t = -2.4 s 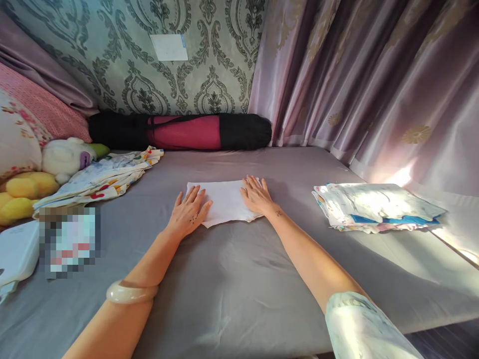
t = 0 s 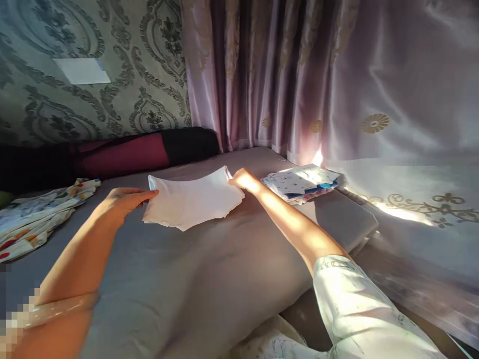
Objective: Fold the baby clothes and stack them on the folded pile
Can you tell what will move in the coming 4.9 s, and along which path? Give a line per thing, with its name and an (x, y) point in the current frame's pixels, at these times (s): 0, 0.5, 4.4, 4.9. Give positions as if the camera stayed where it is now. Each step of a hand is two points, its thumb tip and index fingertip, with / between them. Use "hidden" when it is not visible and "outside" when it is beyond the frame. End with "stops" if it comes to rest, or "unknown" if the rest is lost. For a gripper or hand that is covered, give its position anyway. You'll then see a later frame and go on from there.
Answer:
folded white baby garment: (192, 199) (269, 171) hidden hidden
white baby shirt with blue trim: (31, 211) (31, 211) (31, 211) outside
right hand: (226, 186)/(229, 187) (300, 156)/(302, 158) (227, 214)/(227, 215) (226, 214)/(225, 215)

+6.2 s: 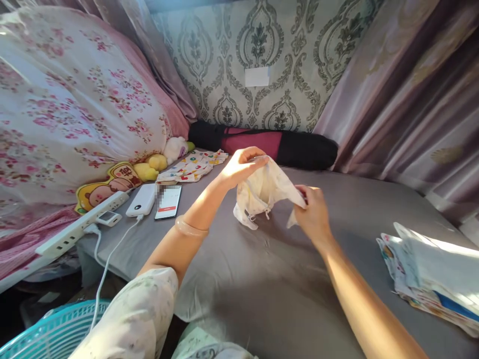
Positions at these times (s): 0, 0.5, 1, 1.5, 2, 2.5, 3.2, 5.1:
white baby shirt with blue trim: (263, 189) (286, 214) (284, 230) (282, 229) (275, 225) (275, 225) (282, 206) (284, 172)
left hand: (272, 161)/(268, 163) (269, 199)/(273, 189) (280, 205)/(275, 208) (284, 211)/(282, 214) (266, 197)/(261, 203) (255, 228)/(245, 224) (260, 185)/(256, 187) unknown
right hand: (297, 201)/(294, 188) (332, 215)/(327, 211) (321, 237)/(324, 242) (295, 215)/(288, 212) (290, 207)/(285, 212) (289, 207)/(286, 211) (323, 190)/(316, 193) (329, 149)/(324, 153)

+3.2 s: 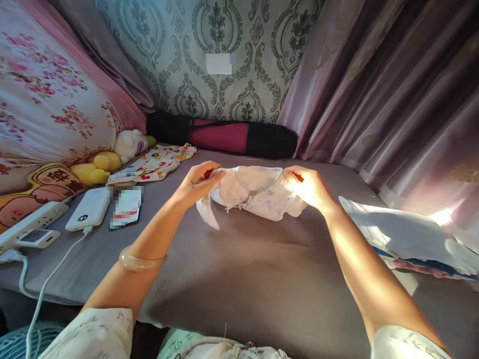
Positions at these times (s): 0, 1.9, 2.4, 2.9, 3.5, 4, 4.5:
white baby shirt with blue trim: (251, 192) (252, 160) (251, 165) (238, 196) (238, 223) (239, 210) (240, 197)
right hand: (284, 174)/(280, 178) (288, 136)/(284, 141) (288, 135)/(281, 139) (285, 153)/(282, 161) (260, 187)/(259, 190) (260, 182)/(259, 184) (261, 172)/(260, 175)

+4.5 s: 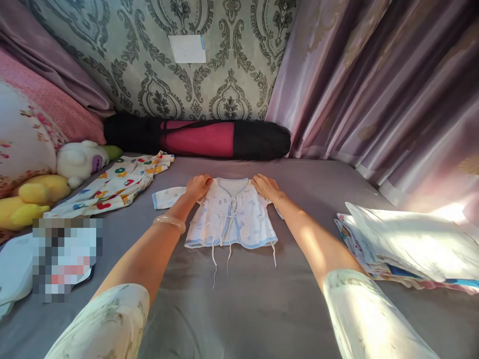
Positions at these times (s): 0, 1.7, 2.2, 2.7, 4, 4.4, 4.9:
left hand: (211, 179)/(212, 180) (163, 194)/(158, 199) (160, 191)/(157, 189) (179, 197)/(181, 195) unknown
right hand: (253, 181)/(253, 183) (281, 213)/(280, 208) (297, 187)/(296, 185) (293, 187)/(292, 181) (250, 211)/(250, 210) (243, 206)/(243, 208) (244, 209)/(242, 221)

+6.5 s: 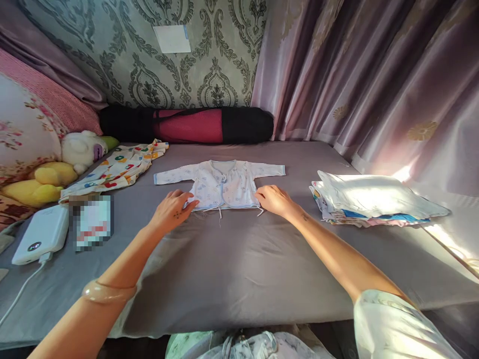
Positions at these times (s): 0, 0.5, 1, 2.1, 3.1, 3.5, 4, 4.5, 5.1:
left hand: (197, 203)/(195, 200) (211, 204)/(212, 193) (190, 192)/(187, 192) (189, 199)/(190, 194) (198, 201)/(205, 196) (198, 201)/(208, 196) (199, 201)/(206, 197) (225, 191)/(221, 197) (225, 196)/(222, 199)
right hand: (258, 195)/(257, 204) (240, 197)/(244, 186) (223, 172)/(223, 175) (222, 169)/(219, 170) (200, 171)/(199, 170) (190, 175)/(191, 177) (201, 167)/(198, 168) (232, 172)/(226, 171) (230, 170)/(228, 170)

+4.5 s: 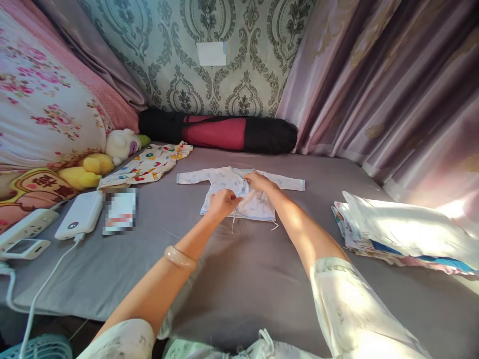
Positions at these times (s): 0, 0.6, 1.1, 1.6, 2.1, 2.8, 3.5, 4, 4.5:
left hand: (241, 199)/(236, 205) (240, 204)/(237, 207) (235, 206)/(234, 203) (241, 206)/(244, 200) (241, 208)/(243, 199) (241, 209)/(239, 197) (241, 210)/(242, 199) (241, 208)/(243, 199) (230, 200)/(234, 192)
right hand: (249, 181)/(244, 179) (248, 178)/(245, 178) (245, 179)/(245, 175) (247, 184)/(244, 178) (250, 192)/(254, 184) (235, 186)/(241, 177) (247, 175)/(251, 170) (251, 201)/(254, 190) (247, 195)/(248, 187)

